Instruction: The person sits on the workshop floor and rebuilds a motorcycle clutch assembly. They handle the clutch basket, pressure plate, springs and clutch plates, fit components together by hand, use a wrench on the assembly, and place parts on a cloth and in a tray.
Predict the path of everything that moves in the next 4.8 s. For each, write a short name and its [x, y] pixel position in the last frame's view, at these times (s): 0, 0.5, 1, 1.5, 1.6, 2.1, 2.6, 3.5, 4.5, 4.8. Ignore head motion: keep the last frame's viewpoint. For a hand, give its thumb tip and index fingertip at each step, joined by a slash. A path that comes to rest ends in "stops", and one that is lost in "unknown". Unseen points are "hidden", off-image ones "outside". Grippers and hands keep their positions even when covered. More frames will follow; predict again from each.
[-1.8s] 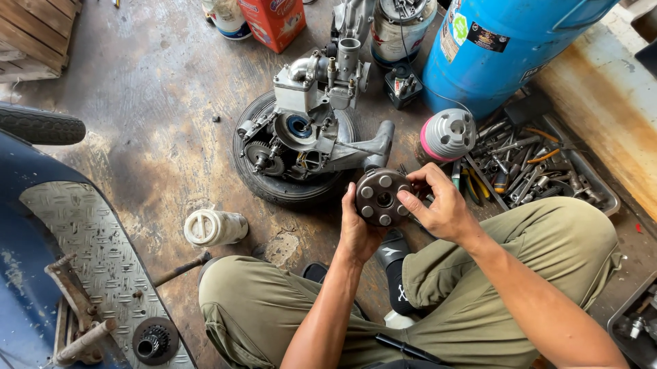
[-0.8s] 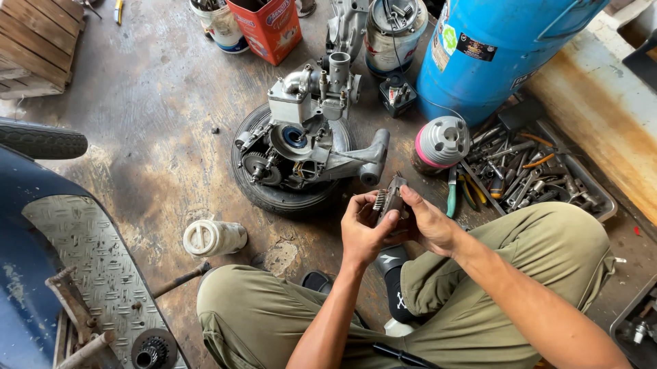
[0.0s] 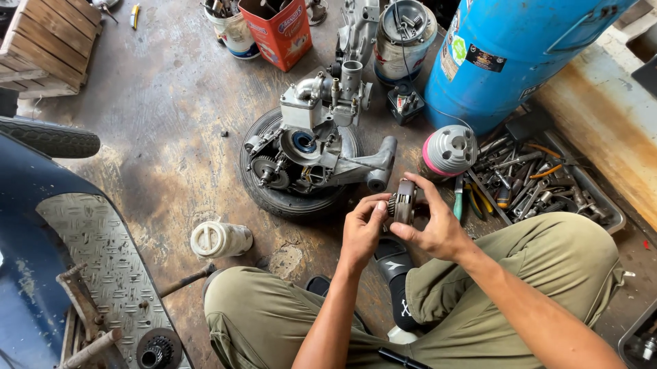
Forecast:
round metal clutch assembly: [403, 203] [408, 202] [425, 206] [425, 208] [425, 210] [555, 263] outside outside outside outside
left hand: [383, 205]/[391, 208] [393, 210]/[394, 208] [415, 219]/[402, 209] [416, 222]/[397, 201] [417, 225]/[401, 201] [513, 271]/[521, 235] outside outside outside outside
right hand: [393, 229]/[408, 172] [399, 225]/[408, 173] [445, 216]/[421, 160] [448, 227]/[418, 164] [448, 229]/[421, 165] [563, 304]/[583, 225] outside outside outside outside

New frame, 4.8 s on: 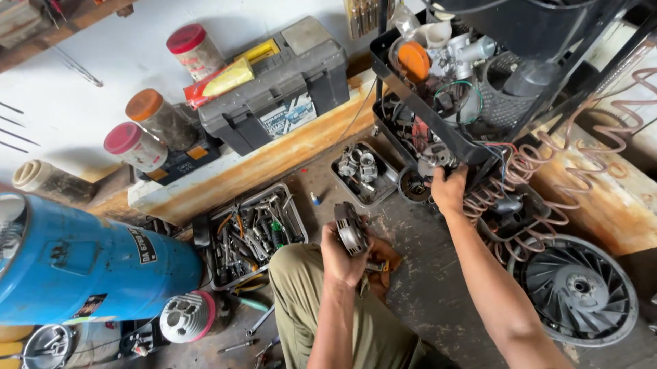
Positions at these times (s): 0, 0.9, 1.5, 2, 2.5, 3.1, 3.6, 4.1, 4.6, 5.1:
round metal clutch assembly: [350, 229] [206, 307] [149, 365] outside [144, 361] [148, 349] [141, 363] [148, 360] [160, 359] [153, 367]
crankshaft with connecting rod: [437, 161] [294, 241] [183, 328] [189, 319] [196, 318] [217, 326] [218, 341] [208, 362] outside outside
left hand: [334, 218]/[349, 215] [196, 317]/[179, 306] outside/[118, 367] outside/[106, 367] [166, 355]/[122, 360] [164, 352]/[133, 348] [157, 367]/[133, 355] outside/[135, 338] outside/[143, 336] outside/[146, 343]
right hand: [438, 165]/[452, 162] [311, 231]/[302, 230] [188, 348]/[202, 311] [191, 340]/[206, 306] [195, 339]/[211, 303] [235, 346]/[231, 315] outside/[211, 308] [212, 340]/[219, 366] [192, 363]/[210, 362] [201, 366]/[211, 361]

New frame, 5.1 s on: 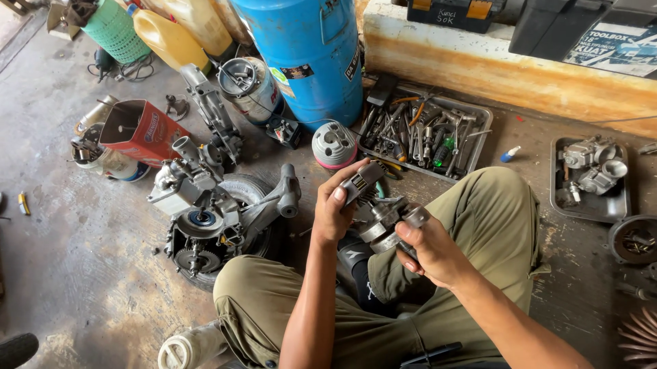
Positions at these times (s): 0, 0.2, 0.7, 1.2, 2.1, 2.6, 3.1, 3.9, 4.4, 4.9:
round metal clutch assembly: [361, 182] [364, 186] [370, 196] [359, 188] [355, 192] [362, 195] [365, 200] [383, 235] [354, 187] [346, 187]
crankshaft with connecting rod: [386, 224] [388, 226] [389, 233] [380, 230] [375, 232] [385, 232] [393, 228] [428, 247] [376, 217] [369, 220]
left hand: [343, 191]/[364, 156] [355, 199]/[372, 162] [362, 214]/[379, 171] [335, 197]/[367, 167] [332, 199]/[360, 160] [350, 206]/[368, 170] [361, 227]/[373, 170] [400, 286]/[373, 187] [335, 183]/[341, 162] [295, 178]/[330, 160]
right hand: [398, 221]/[391, 220] [399, 227]/[388, 216] [413, 222]/[380, 222] [393, 236]/[385, 231] [382, 236]/[378, 219] [394, 243]/[395, 209] [380, 259]/[396, 202] [396, 278]/[406, 201] [393, 173]/[366, 204] [389, 179]/[366, 199]

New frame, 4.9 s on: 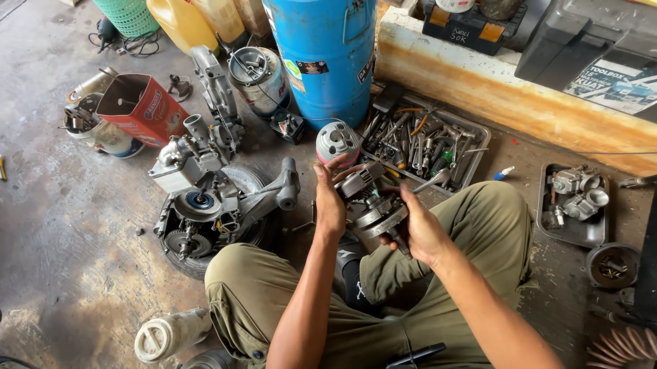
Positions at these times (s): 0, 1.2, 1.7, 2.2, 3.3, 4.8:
round metal clutch assembly: [360, 181] [384, 183] [356, 167] stops
crankshaft with connecting rod: [379, 216] [388, 227] [363, 208] [363, 204] [359, 207] [369, 206]
left hand: [313, 166]/[346, 154] [370, 228]/[370, 194] [344, 193]/[361, 183] [337, 189]/[365, 193] [330, 195]/[374, 192] [343, 199]/[365, 184]
right hand: [404, 178]/[377, 195] [424, 224]/[409, 199] [400, 198]/[385, 191] [403, 191]/[384, 184] [417, 198]/[415, 197] [398, 203]/[409, 205]

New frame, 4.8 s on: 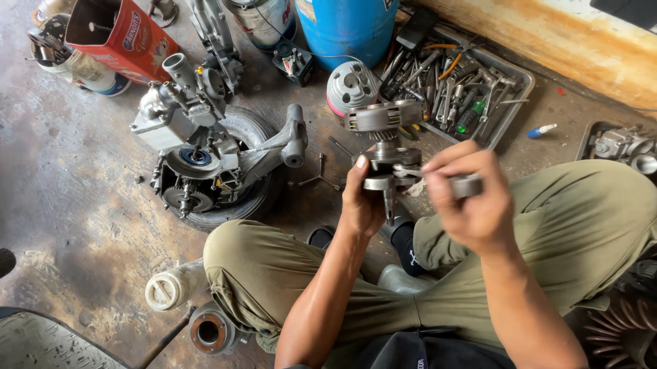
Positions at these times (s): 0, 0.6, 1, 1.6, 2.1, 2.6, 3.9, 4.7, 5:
round metal clutch assembly: [383, 117] [374, 128] [379, 122] [382, 130] [390, 129] [388, 135] [376, 132] stops
crankshaft with connecting rod: [390, 171] [380, 180] [382, 172] [387, 179] [392, 179] [388, 183] [379, 181] stops
left hand: [359, 159]/[387, 141] [342, 163]/[384, 152] [361, 171]/[371, 144] [357, 177]/[373, 151] [381, 179]/[383, 149] [360, 183]/[381, 158] [355, 180]/[370, 146] [333, 171]/[369, 153] [333, 170]/[372, 152]
right hand: [431, 174]/[444, 177] [437, 151]/[415, 160] [434, 184]/[455, 182] [440, 147]/[414, 143] [441, 203]/[448, 189] [447, 149]/[429, 143] [467, 159]/[453, 144] stops

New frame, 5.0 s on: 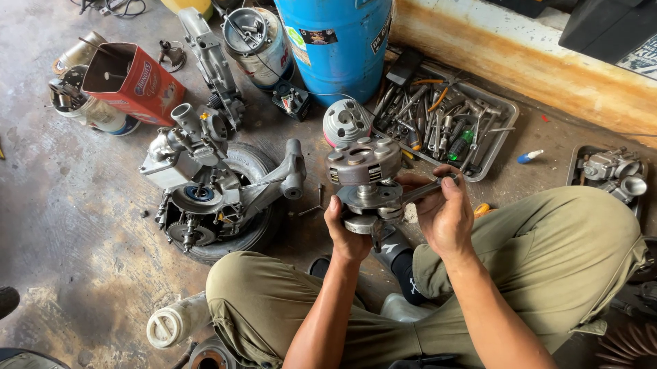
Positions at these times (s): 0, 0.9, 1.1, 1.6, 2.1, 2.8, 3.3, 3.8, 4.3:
round metal clutch assembly: [364, 163] [358, 161] [359, 161] [366, 170] [366, 168] [376, 182] [392, 171] [405, 170] [409, 170]
crankshaft with connecting rod: [371, 209] [366, 205] [366, 204] [370, 214] [372, 213] [369, 229] [388, 214] [391, 214] [393, 214]
left hand: [326, 197]/[362, 178] [330, 197]/[357, 173] [333, 197]/[356, 173] [338, 209]/[361, 184] [331, 205]/[368, 186] [347, 211]/[364, 174] [352, 195]/[382, 187] [377, 201]/[393, 192] [379, 199]/[393, 190]
right hand: [451, 179]/[439, 171] [460, 197]/[453, 183] [400, 245]/[413, 219] [438, 237]/[435, 223] [453, 221]/[446, 206] [400, 219]/[424, 142] [417, 191]/[399, 159] [412, 172]/[386, 146] [415, 178]/[388, 149]

